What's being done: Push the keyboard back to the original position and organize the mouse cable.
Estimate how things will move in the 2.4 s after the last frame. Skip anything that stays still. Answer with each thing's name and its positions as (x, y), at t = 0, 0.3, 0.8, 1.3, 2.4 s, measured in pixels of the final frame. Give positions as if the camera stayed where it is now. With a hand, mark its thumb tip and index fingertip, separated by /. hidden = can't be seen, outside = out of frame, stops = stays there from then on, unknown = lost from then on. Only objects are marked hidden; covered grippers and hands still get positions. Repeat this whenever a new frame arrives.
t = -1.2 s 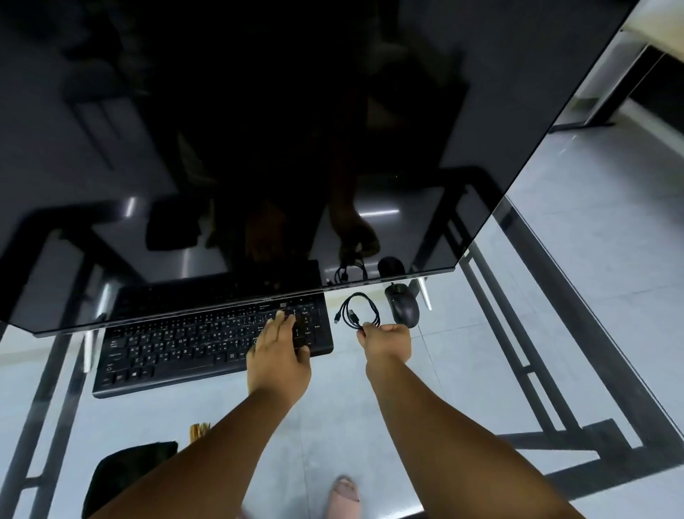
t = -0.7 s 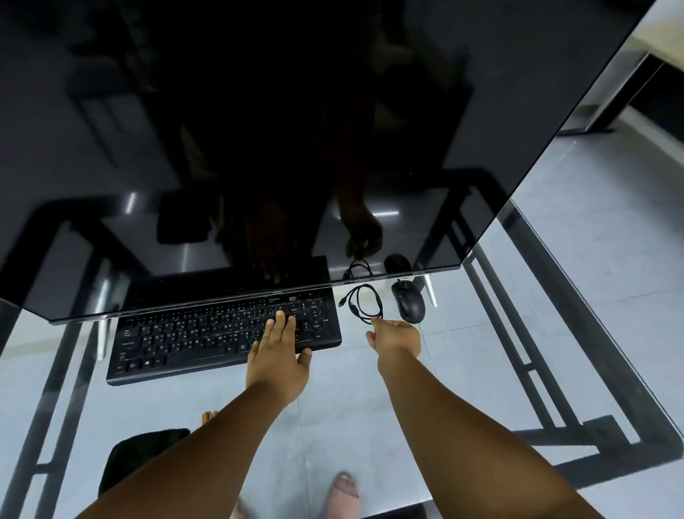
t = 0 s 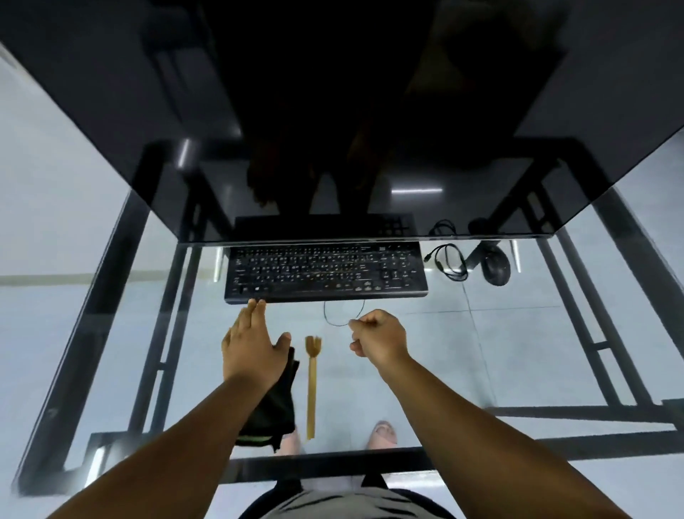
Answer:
folded dark cloth: (271, 405) (257, 395) (257, 399) (212, 350) outside
small wooden brush: (312, 385) (311, 386) (309, 375) (297, 314) outside
left hand: (286, 329)/(258, 297) (259, 358)/(219, 337) (264, 370)/(248, 364) (236, 302)/(225, 298) outside
right hand: (354, 324)/(360, 329) (307, 361)/(324, 366) (309, 359)/(317, 362) (296, 295)/(307, 287) outside

